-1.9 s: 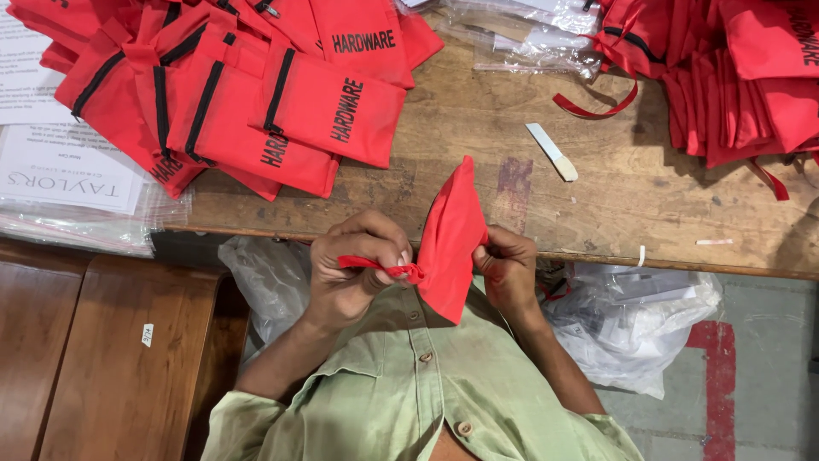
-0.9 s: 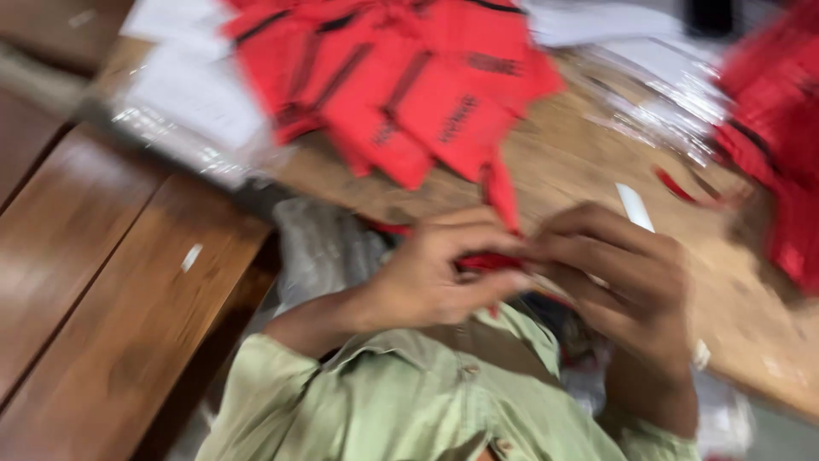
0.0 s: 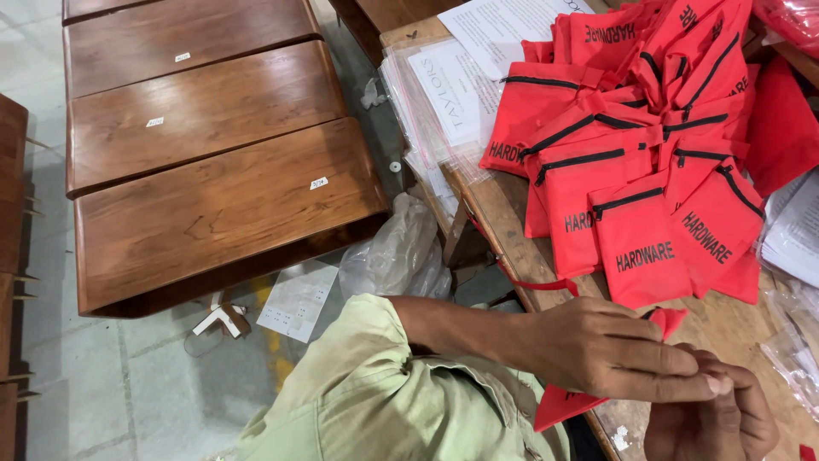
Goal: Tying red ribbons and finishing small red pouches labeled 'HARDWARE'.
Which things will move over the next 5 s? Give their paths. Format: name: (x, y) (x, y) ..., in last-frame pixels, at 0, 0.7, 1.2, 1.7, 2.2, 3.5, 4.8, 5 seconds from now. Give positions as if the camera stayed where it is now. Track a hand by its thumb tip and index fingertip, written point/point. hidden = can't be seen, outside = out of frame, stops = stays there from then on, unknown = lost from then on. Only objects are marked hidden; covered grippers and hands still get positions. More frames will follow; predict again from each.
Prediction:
red HARDWARE zip pouch: (595, 378) (599, 390) (613, 395) (632, 406) (650, 415) (648, 426) (643, 404) (636, 403)
long red ribbon: (544, 284) (542, 303) (701, 404) (721, 415) (537, 298) (653, 418) (649, 424) (640, 414)
left hand: (663, 369)/(711, 394) (682, 398)/(688, 403) (673, 386)/(671, 391) (686, 407)/(703, 409) (670, 422)/(698, 402) (666, 404)/(690, 392) (644, 402)/(644, 396) (641, 388)/(637, 381)
right hand: (720, 386)/(697, 384) (715, 406)/(732, 408) unknown

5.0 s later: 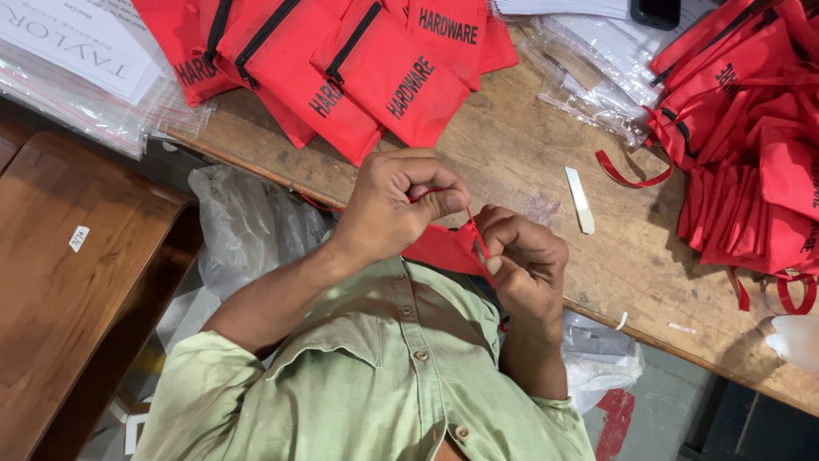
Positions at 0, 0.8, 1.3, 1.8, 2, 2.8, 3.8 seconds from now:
red HARDWARE zip pouch: (448, 246) (609, 53) hidden hidden hidden (585, 100) (585, 100)
long red ribbon: (475, 228) (458, 153) (435, 189) (454, 205) (464, 201) (471, 201) (462, 180)
small blade with taped handle: (580, 200) (580, 200) (599, 195) (494, 189) (508, 198) (510, 205) (512, 205)
left hand: (464, 202)/(457, 198) (444, 170)/(441, 164) (430, 200)/(433, 198) (443, 216)/(441, 208) (463, 212)/(462, 152) (469, 208)/(475, 196) (466, 194)/(465, 139)
right hand: (489, 263)/(491, 257) (596, 101)/(596, 74) (582, 230)/(586, 226) (496, 235)/(492, 212) (501, 232)/(504, 220) (502, 235)/(507, 229) (521, 232)/(525, 218)

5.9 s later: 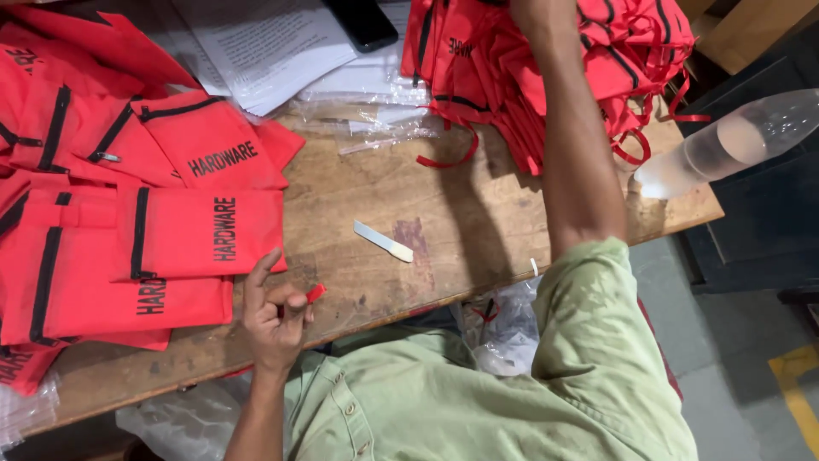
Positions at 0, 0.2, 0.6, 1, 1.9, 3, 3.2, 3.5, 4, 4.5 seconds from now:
second red HARDWARE zip pouch: (202, 232) (202, 232) (202, 232) (202, 232) (269, 190) (268, 199) (263, 204) (276, 224) (310, 156) (310, 182)
long red ribbon: (314, 293) (313, 285) (328, 283) (317, 293) (271, 287) (316, 289) (226, 370) (228, 374) (271, 280) (235, 365)
small blade with taped handle: (384, 241) (384, 241) (384, 241) (384, 241) (384, 241) (384, 241) (384, 241) (384, 241) (384, 241) (368, 226)
left hand: (304, 293)/(274, 250) (303, 285)/(274, 243) (316, 279)/(289, 243) (316, 292)/(304, 264) (296, 259)/(298, 253) (310, 266)/(310, 263) (309, 268)/(307, 267) (311, 277)/(308, 270) (293, 259)/(288, 245) (270, 262)/(290, 249)

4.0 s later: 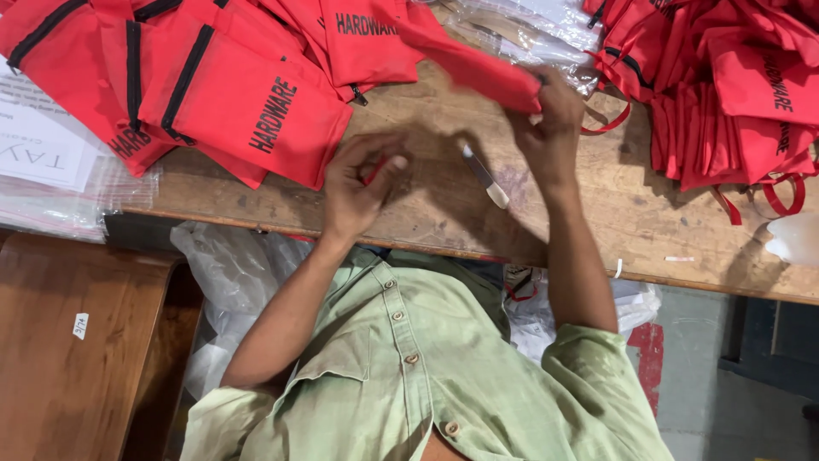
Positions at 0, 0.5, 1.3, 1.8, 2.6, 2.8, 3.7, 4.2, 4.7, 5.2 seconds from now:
second red HARDWARE zip pouch: (471, 64) (458, 91) (458, 91) (458, 91) (431, 96) (444, 97) (452, 132) (460, 128) stops
long red ribbon: (375, 170) (308, 233) (427, 186) (411, 200) (438, 191) (457, 179) (448, 208) (457, 206) (458, 207) (448, 228)
small blade with taped handle: (484, 174) (481, 164) (590, 163) stops
left hand: (405, 160)/(404, 144) (382, 153)/(399, 151) (409, 168)/(395, 133) (389, 112)/(395, 92) (440, 161)/(447, 143) (445, 171)/(458, 152) (444, 202)/(452, 189) (444, 198)/(452, 188) stops
right hand: (494, 101)/(499, 82) (500, 186)/(499, 165) (424, 202)/(417, 183) (469, 168)/(464, 162) (469, 170)/(458, 157) (481, 155)/(481, 149) (487, 190)/(476, 189) (488, 188)/(477, 190) (486, 189)/(473, 191) (475, 214)/(472, 208)

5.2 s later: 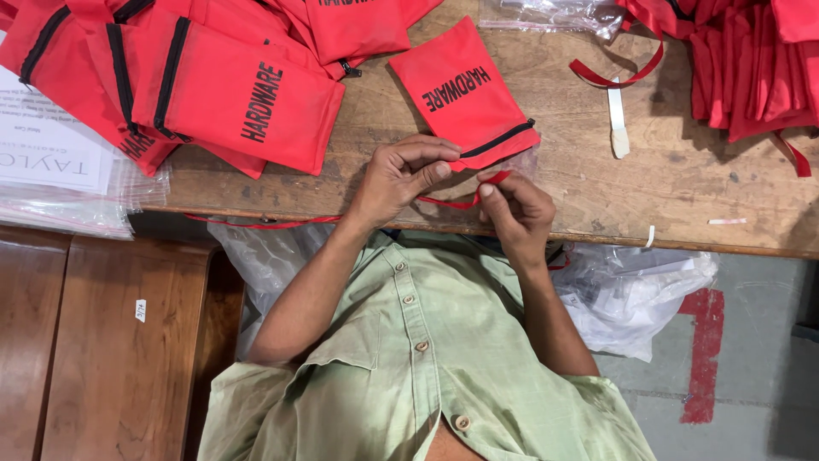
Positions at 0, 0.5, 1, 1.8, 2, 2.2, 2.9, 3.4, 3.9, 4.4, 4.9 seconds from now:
second red HARDWARE zip pouch: (462, 93) (464, 93) (461, 95) (458, 96) (460, 101) (447, 103) (476, 88) (483, 82) (478, 84) (482, 83) (482, 92)
long red ribbon: (458, 204) (443, 221) (443, 204) (436, 201) (437, 205) (437, 202) (467, 188) (475, 186) (469, 189) stops
left hand: (447, 169)/(455, 156) (448, 166)/(456, 157) (449, 165)/(456, 160) (452, 168)/(458, 163) (456, 173)/(461, 162) (452, 169)/(457, 155) (481, 160)/(485, 148) (485, 153)/(485, 150) (482, 153)/(483, 148) (453, 153)/(472, 139) (458, 161)/(456, 151)
right hand: (487, 187)/(483, 181) (501, 209)/(487, 207) (490, 187)/(486, 172) (481, 181)/(474, 166) (485, 184)/(476, 170) (481, 175)/(469, 164) (499, 178)/(516, 158) (512, 168)/(516, 160) (500, 169)/(503, 162) (497, 165)/(500, 156) (494, 177)/(499, 159)

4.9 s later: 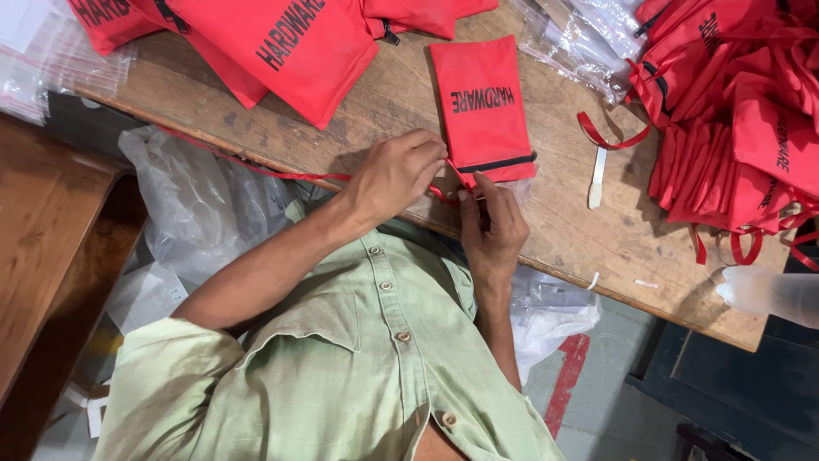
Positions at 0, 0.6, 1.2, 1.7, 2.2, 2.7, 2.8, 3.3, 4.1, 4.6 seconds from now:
second red HARDWARE zip pouch: (484, 110) (481, 116) (484, 114) (481, 115) (477, 115) (400, 194) (377, 240) (390, 233) (390, 228) (361, 202)
long red ribbon: (442, 193) (433, 210) (441, 191) (265, 184) (254, 188) (426, 124) (423, 125) (453, 154) (213, 198) (208, 190)
left hand: (441, 166)/(442, 156) (435, 170)/(435, 172) (431, 161)/(437, 170) (429, 174)/(426, 172) (421, 165)/(417, 152) (409, 153)/(428, 135) (421, 175)/(432, 141) (407, 179)/(449, 156) (425, 195)/(412, 145) (400, 156)/(424, 126)
right hand: (466, 191)/(477, 176) (450, 192)/(463, 158) (434, 214)/(467, 163) (433, 181)/(426, 140) (444, 150)/(449, 146) (446, 147)/(444, 149) (446, 145)/(449, 148) (445, 170)/(465, 178) (453, 98)/(449, 121) (456, 71)/(453, 90)

